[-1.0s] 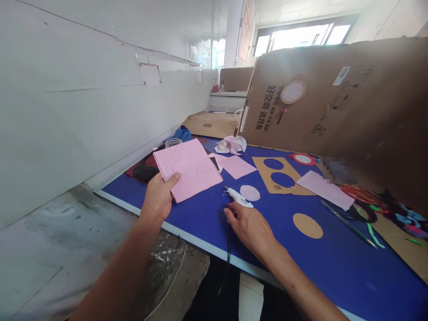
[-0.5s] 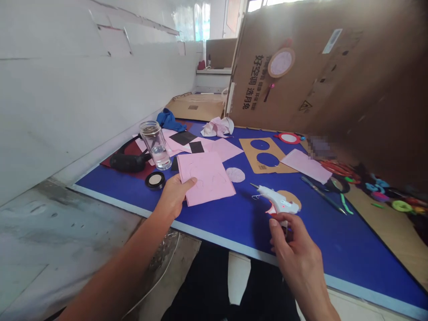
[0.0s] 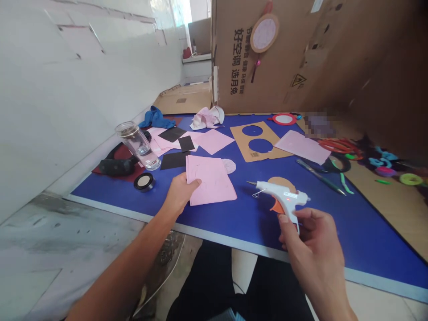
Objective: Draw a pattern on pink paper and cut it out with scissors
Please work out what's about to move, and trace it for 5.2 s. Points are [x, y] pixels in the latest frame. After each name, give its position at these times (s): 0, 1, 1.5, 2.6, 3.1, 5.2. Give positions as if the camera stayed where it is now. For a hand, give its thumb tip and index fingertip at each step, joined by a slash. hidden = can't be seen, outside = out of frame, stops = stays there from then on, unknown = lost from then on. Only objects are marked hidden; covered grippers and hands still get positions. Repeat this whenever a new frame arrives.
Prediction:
stack of pink paper with drawn pattern: [210, 180] [212, 180] [214, 183] [221, 201] stops
white hot glue gun: [284, 197] [275, 195] hidden [280, 195] [280, 195] [300, 225]
left hand: [202, 181]/[202, 177] [201, 181]/[199, 175] [201, 185]/[202, 178] [195, 194]/[200, 187] [215, 210]/[223, 205] [213, 211]/[214, 221]
right hand: [278, 214]/[293, 214] [275, 204]/[282, 200] [235, 174]/[236, 182] [234, 188]/[236, 196] [238, 193]/[231, 197] [289, 236]/[285, 237]

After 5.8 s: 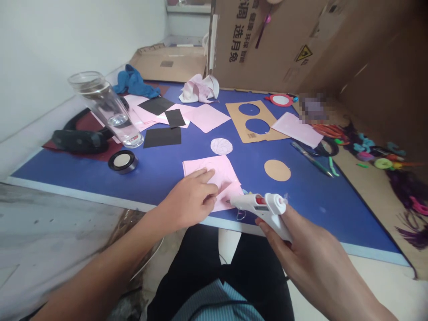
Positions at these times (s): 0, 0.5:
white hot glue gun: [263, 207] [255, 203]

